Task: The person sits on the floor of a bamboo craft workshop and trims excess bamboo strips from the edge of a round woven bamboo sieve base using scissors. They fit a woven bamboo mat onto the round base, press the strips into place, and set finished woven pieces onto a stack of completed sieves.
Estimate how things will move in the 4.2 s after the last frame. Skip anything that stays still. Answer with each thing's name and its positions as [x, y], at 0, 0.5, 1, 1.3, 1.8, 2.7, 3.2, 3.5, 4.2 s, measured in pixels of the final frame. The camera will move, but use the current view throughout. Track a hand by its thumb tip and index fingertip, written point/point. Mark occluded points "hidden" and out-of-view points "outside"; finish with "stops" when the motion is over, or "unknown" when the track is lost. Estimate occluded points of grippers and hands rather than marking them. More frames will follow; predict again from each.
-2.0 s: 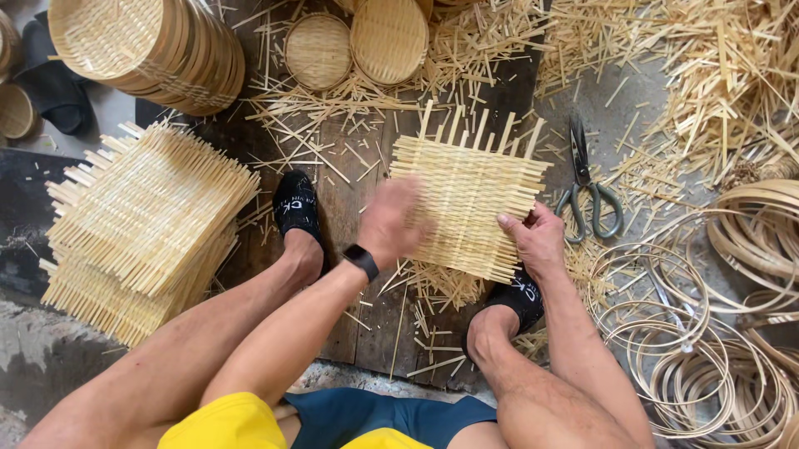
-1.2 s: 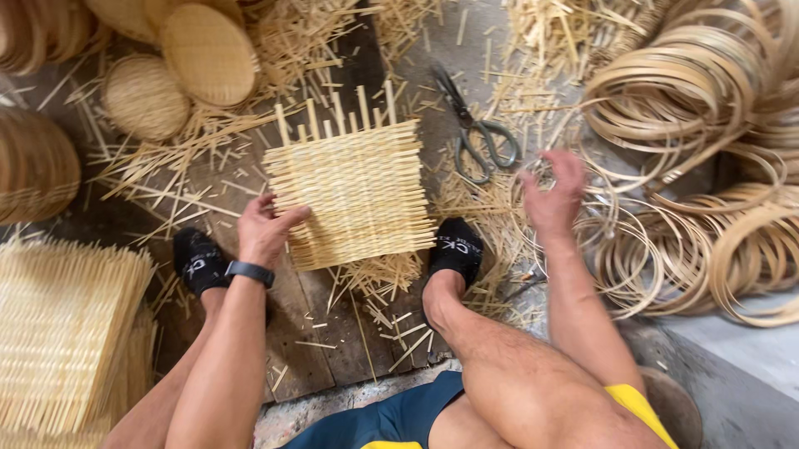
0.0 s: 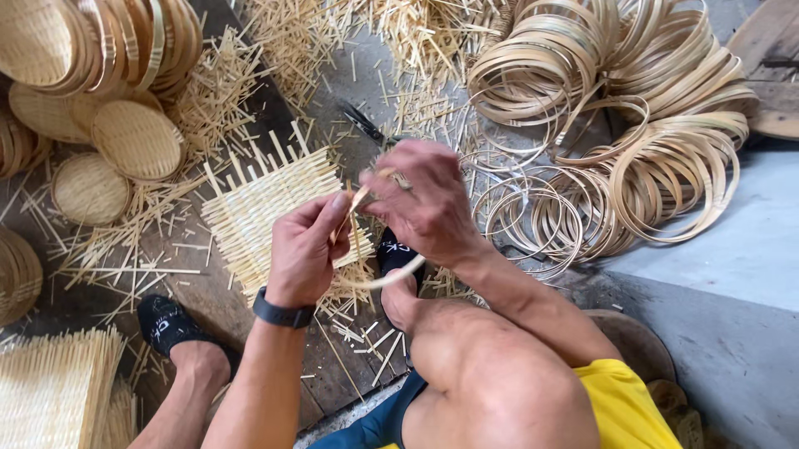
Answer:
woven bamboo mat with long protruding strips: [282, 222] [282, 222] [282, 222] [282, 222] [282, 222] [282, 222] [282, 222] [282, 222] [329, 132]
thin bamboo hoop: [375, 237] [496, 143] [401, 83] [416, 175] [356, 160] [347, 157] [343, 165] [343, 159] [333, 139]
left hand: [338, 198]/[354, 196] [438, 55]/[438, 110] [318, 96]/[343, 97] [350, 130]/[362, 152] [265, 130]/[285, 139] [303, 164]/[293, 161] [299, 174]/[291, 172] [297, 168]/[290, 167] [308, 89]/[301, 76]
right hand: [363, 211]/[370, 190] [458, 103]/[464, 97] [485, 50]/[456, 78] [457, 104]/[455, 136] [415, 129]/[407, 124] [383, 134]/[383, 126] [377, 139]/[378, 132] [378, 134]/[379, 127] [341, 202]/[304, 144]

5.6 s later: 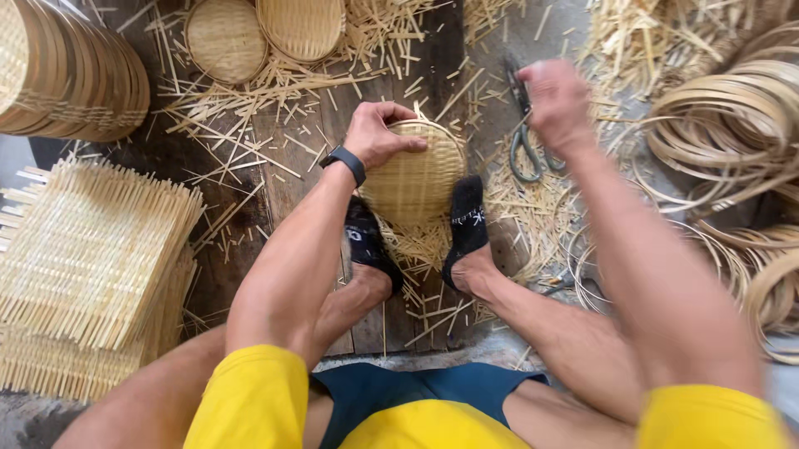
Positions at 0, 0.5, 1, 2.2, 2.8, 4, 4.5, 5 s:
thin bamboo hoop: [412, 171] [425, 184] [422, 170] [429, 179] [425, 176] stops
large metal scissors: [527, 125] [527, 125] [537, 145] [494, 160] [491, 154] [484, 151] [498, 157] [498, 150]
left hand: [431, 141]/[422, 114] [414, 239]/[423, 224] [452, 188]/[423, 131] [440, 213]/[463, 166] [449, 194]/[427, 140] [452, 199]/[423, 145] [444, 206]/[438, 150] [454, 198]/[433, 138]
right hand: [527, 58]/[514, 77] [563, 184]/[571, 176] [543, 176]/[544, 164] [521, 159]/[532, 152] [509, 170]/[531, 145] [512, 157]/[523, 151] [512, 157]/[525, 143] [504, 165]/[527, 140]

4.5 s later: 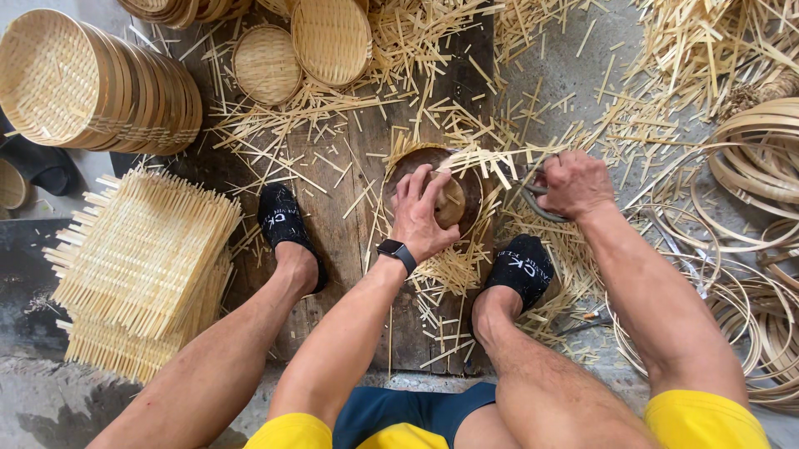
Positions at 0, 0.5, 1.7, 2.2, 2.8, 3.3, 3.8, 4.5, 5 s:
woven bamboo mat with long protruding strips: hidden hidden hidden hidden hidden hidden [457, 190] [402, 175] [327, 70]
thin bamboo hoop: [432, 195] [431, 193] [444, 202] [450, 205] [454, 208] [452, 203] [457, 190] [402, 175] [327, 70]
round wooden mold with knob: [434, 196] [432, 193] [445, 204] [452, 208] [453, 208] [454, 203] [473, 203] [501, 242] [464, 206]
large metal scissors: [522, 180] [521, 172] [596, 144] stops
left hand: [453, 229]/[448, 173] [464, 222]/[443, 162] [445, 146]/[437, 147] [463, 145]/[455, 142] [411, 193]/[402, 191] [430, 231]/[426, 223] [440, 210]/[439, 177] [407, 143]/[374, 129] [325, 138]/[344, 126]
right hand: [534, 182]/[550, 167] [525, 189]/[552, 165] [487, 201]/[498, 185] [487, 198]/[497, 189] [494, 218]/[495, 214] [484, 226]/[485, 228] [455, 225]/[495, 176] [543, 242]/[503, 221] [507, 230]/[490, 202]

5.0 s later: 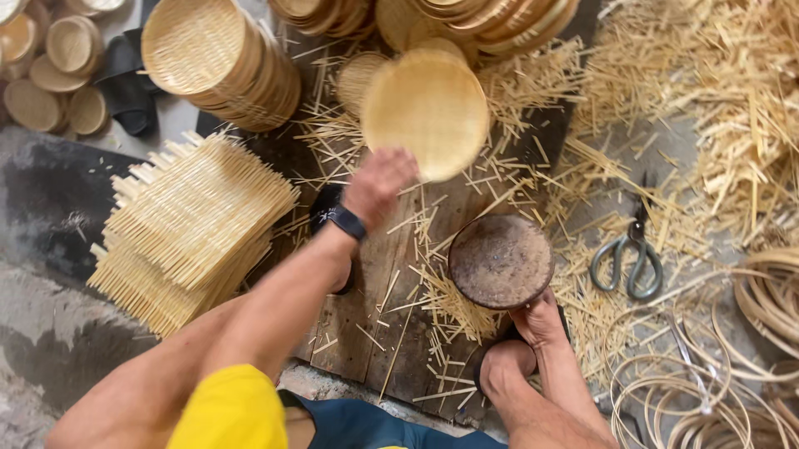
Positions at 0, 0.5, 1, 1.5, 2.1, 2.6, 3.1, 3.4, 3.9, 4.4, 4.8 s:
woven bamboo mat with long protruding strips: [426, 115] [180, 21] [181, 21] [189, 28] [172, 45] stops
thin bamboo hoop: [426, 115] [180, 21] [181, 21] [189, 28] [172, 45] stops
round wooden mold with knob: [501, 261] [496, 253] [493, 253] [493, 253] [480, 231] [468, 272] hidden hidden hidden hidden hidden
rectangular woven bamboo mat: [202, 208] [202, 208] [202, 208] [202, 208] [193, 218] [416, 222] [479, 240] [465, 244] [443, 277] stops
thin bamboo hoop: hidden hidden hidden hidden hidden hidden hidden hidden [636, 441] outside [560, 384]
left hand: [397, 166]/[417, 162] [210, 69]/[212, 59] [209, 66]/[213, 55] [219, 74]/[220, 64] [246, 234]/[225, 199] [401, 253]/[424, 243] [434, 228]/[414, 209] [416, 232]/[407, 220] [378, 195]/[356, 171] [379, 202]/[358, 171] [459, 282]/[498, 275]
right hand: [528, 295]/[516, 266] [557, 278]/[527, 269] [553, 275]/[529, 264] [559, 273]/[531, 263] [509, 270]/[497, 282] [572, 274]/[531, 264] [517, 257]/[525, 245] [510, 257]/[536, 248] [586, 408]/[599, 405] [611, 415]/[614, 408] outside/[643, 421]

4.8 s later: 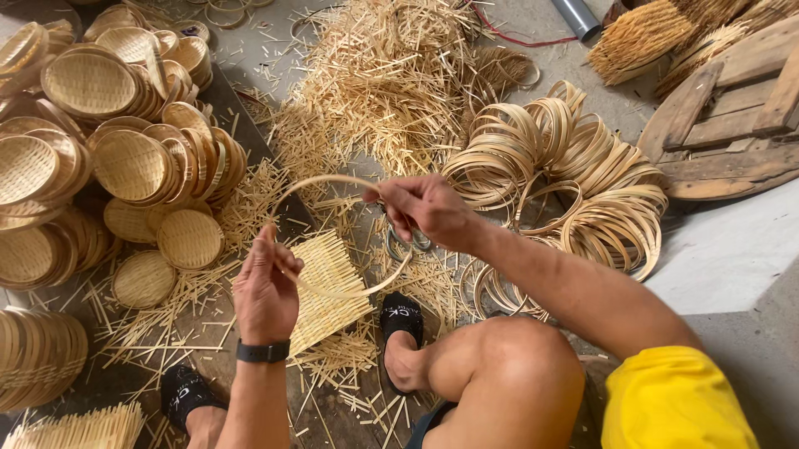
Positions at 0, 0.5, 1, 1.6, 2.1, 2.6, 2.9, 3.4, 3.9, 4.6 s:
thin bamboo hoop: [341, 237] [310, 290] [322, 315] [324, 314] [240, 267] [267, 268] [276, 282] [286, 254] [267, 245] [307, 272]
left hand: [259, 241]/[279, 226] [193, 277]/[229, 262] [217, 256]/[257, 262] [215, 244]/[250, 289] [162, 272]/[184, 280] [184, 268]/[196, 287] [202, 259]/[203, 288] [216, 255]/[235, 263] [197, 257]/[213, 271] [267, 283]/[260, 281]
right hand: [388, 195]/[371, 213] [318, 220]/[297, 213] [267, 273]/[276, 263] [268, 281]/[277, 276] [267, 283]/[276, 259] [310, 207]/[306, 237] [310, 218]/[331, 246] [327, 203]/[314, 225] [325, 214]/[322, 244] [340, 252]/[342, 245]

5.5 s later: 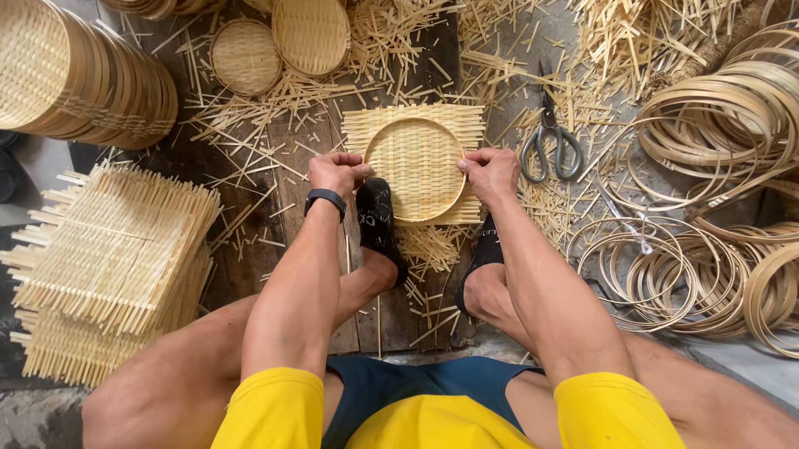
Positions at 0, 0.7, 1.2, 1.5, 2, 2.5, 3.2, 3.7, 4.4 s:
large metal scissors: [549, 127] [549, 127] [549, 127] [549, 127] [549, 127] [549, 127] [563, 124] [563, 164] [515, 198]
rectangular woven bamboo mat: [413, 165] [413, 165] [429, 147] [431, 148] [423, 154] [423, 169] [437, 153] [434, 144] [442, 145]
thin bamboo hoop: [415, 170] [412, 169] [425, 159] [426, 157] [423, 151] [424, 169] [436, 153] [432, 143] [444, 143]
left hand: [374, 160]/[367, 154] [376, 144]/[369, 134] [434, 90]/[436, 85] [434, 93]/[438, 88] [434, 81]/[430, 87] [447, 142]/[436, 118] [454, 190]/[458, 134] [454, 157]/[445, 108] [471, 156]/[426, 110]
right hand: [458, 160]/[464, 152] [428, 179]/[440, 129] [393, 200]/[395, 149] [393, 192]/[391, 148] [430, 93]/[437, 117] [547, 80]/[556, 98] [554, 156]/[582, 137] [544, 184]/[561, 180] [513, 213]/[543, 201]

